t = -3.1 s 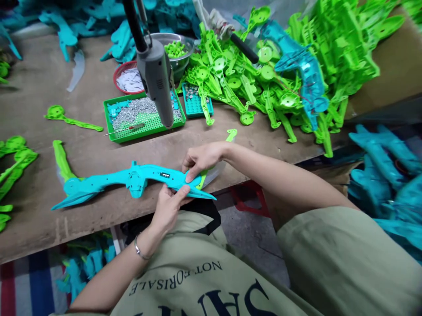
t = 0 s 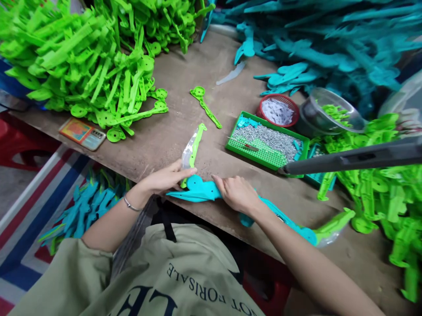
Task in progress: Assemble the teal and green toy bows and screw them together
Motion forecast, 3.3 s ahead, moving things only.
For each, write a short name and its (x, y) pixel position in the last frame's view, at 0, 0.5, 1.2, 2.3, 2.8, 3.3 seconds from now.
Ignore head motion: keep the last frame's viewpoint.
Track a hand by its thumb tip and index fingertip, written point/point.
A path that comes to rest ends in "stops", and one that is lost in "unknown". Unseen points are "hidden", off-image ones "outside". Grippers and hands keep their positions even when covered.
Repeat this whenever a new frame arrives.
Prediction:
teal toy bow with green limbs: (249, 206) (250, 200) (240, 197) (248, 196) (257, 191) (264, 192)
gray electric screwdriver: (349, 159) (349, 159) (349, 159) (349, 159) (349, 159) (366, 167)
left hand: (199, 172)/(195, 170) (203, 187)/(195, 175) (189, 203)/(191, 187) (190, 189)/(191, 194) (195, 182)/(193, 183) (196, 179)/(196, 180)
right hand: (211, 177)/(221, 193) (208, 176)/(213, 189) (206, 181)/(212, 200) (208, 171)/(211, 186) (210, 162)/(211, 171) (322, 169)/(377, 171)

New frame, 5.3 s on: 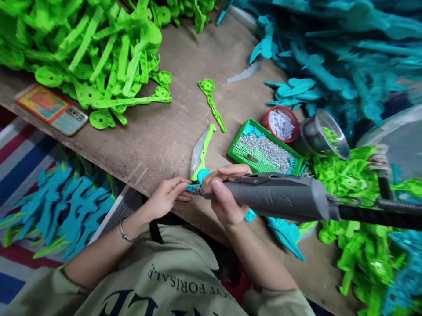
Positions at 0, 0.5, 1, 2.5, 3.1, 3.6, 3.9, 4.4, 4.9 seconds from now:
teal toy bow with green limbs: (247, 206) (246, 208) (255, 209) (244, 199) (228, 191) (228, 191) (229, 192) (232, 196) (243, 199)
gray electric screwdriver: (270, 195) hidden hidden outside (374, 298) (342, 273) (325, 261) (362, 190) (317, 162)
left hand: (192, 184)/(193, 187) (192, 184)/(194, 188) (193, 185)/(192, 187) (215, 216)/(217, 200) (272, 239)/(295, 222) (272, 230)/(289, 224) (273, 229)/(288, 223) (270, 243)/(287, 226) (240, 209)/(246, 185)

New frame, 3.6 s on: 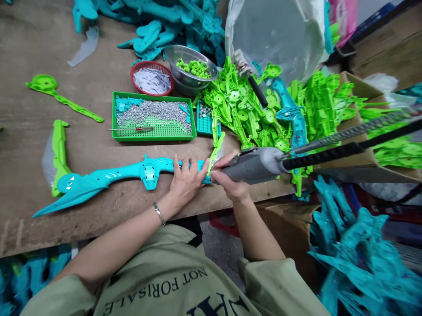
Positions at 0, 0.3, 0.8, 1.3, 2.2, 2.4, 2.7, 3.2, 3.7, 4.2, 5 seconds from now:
gray electric screwdriver: (251, 169) (240, 168) (221, 90) (190, 90) (236, 90) (266, 105) (278, 114) (290, 124) (282, 128) (274, 127) (252, 128)
small teal battery cover: hidden hidden hidden hidden hidden hidden hidden (185, 116) (178, 164) (179, 165) (174, 165)
left hand: (200, 175)/(209, 161) (199, 175)/(208, 160) (203, 186)/(202, 164) (158, 180)/(143, 158) (120, 104)/(127, 107) (137, 101)/(142, 103) (171, 105)/(178, 108) (175, 116)/(182, 122) (173, 167)/(172, 169) (174, 165)/(175, 169) (177, 175)/(182, 166)

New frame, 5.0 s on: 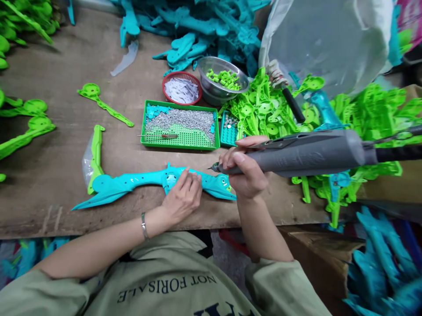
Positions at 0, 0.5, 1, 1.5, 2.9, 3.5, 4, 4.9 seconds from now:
gray electric screwdriver: (295, 155) (260, 163) (229, 165) (250, 121) (271, 162) (241, 161) (239, 109) (300, 152)
right hand: (236, 151)/(241, 146) (213, 162)/(218, 152) (188, 169)/(194, 166) (207, 125)/(213, 119) (221, 162)/(225, 155) (203, 175)/(209, 172) (209, 104)/(214, 102) (242, 149)/(248, 145)

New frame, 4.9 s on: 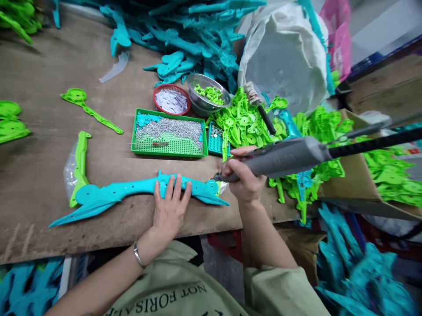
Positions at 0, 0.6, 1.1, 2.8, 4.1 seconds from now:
gray electric screwdriver: (276, 160) (262, 176) (244, 126) (211, 161) (213, 114)
left hand: (181, 197)/(190, 183) (182, 197)/(191, 183) (182, 199)/(190, 182) (166, 200)/(159, 175) (166, 199)/(160, 175)
right hand: (230, 157)/(235, 153) (223, 179)/(229, 179) (211, 123)/(215, 122) (173, 173)/(181, 169) (186, 114)/(192, 114)

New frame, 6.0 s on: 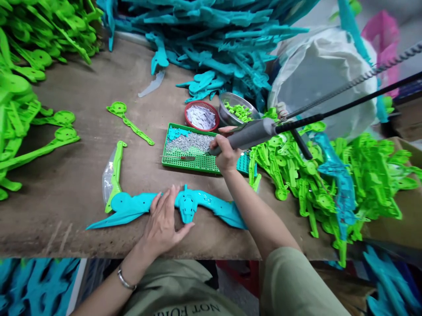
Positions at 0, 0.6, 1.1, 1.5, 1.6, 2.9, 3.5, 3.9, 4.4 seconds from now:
gray electric screwdriver: (244, 138) (256, 137) (254, 220) (241, 202) (247, 198) (247, 167) (186, 182) (246, 147) (238, 138)
left hand: (191, 218)/(175, 188) (191, 218)/(175, 188) (191, 219)/(175, 188) (189, 218)/(176, 188) (189, 218)/(176, 188) (185, 224)/(199, 213) (185, 225)/(196, 218) (182, 224)/(199, 212) (184, 225)/(200, 214)
right hand: (217, 133)/(220, 131) (223, 134)/(225, 133) (204, 219)/(206, 207) (199, 214)/(201, 205) (205, 207)/(205, 197) (201, 165)/(205, 158) (142, 198)/(152, 191) (202, 148)/(207, 142) (210, 133)/(216, 131)

